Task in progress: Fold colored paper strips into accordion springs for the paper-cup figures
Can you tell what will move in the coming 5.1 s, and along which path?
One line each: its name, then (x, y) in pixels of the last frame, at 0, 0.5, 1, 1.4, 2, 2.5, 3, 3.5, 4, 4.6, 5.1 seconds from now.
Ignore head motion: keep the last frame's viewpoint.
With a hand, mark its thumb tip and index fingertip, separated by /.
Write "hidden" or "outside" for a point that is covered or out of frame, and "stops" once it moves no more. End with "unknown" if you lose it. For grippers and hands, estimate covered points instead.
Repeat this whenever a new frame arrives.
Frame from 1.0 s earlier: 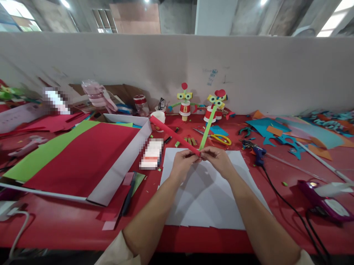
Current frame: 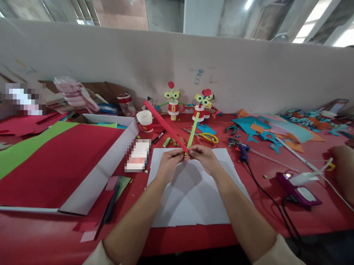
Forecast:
left hand: (187, 154)/(188, 152) (187, 154)/(189, 153) (184, 149)/(183, 151) (186, 151)/(184, 151) (187, 153)/(184, 155) (184, 152)/(181, 150) (186, 152)/(184, 154) (185, 153)/(183, 154) (184, 154)/(182, 153) stops

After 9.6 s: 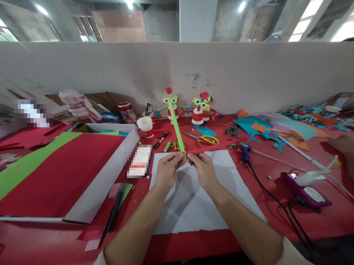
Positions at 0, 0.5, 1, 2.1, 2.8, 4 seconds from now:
left hand: (185, 154)/(183, 154) (184, 153)/(182, 154) (187, 157)/(187, 159) (187, 162)/(186, 159) (187, 156)/(186, 158) (183, 157)/(180, 161)
right hand: (188, 154)/(188, 155) (188, 155)/(189, 155) (187, 159)/(188, 159) (186, 159)/(187, 159) (189, 153)/(191, 154) (181, 159)/(184, 164)

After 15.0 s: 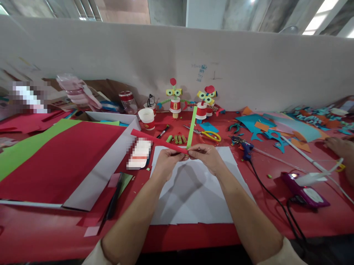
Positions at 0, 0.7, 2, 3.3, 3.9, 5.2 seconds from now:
left hand: (188, 154)/(188, 152) (188, 150)/(186, 151) (189, 149)/(185, 152) (186, 149)/(185, 136) (191, 150)/(189, 152) (186, 152)/(186, 151)
right hand: (189, 152)/(188, 151) (191, 147)/(194, 149) (189, 149)/(190, 157) (187, 150)/(188, 159) (189, 147)/(191, 157) (190, 152)/(190, 151)

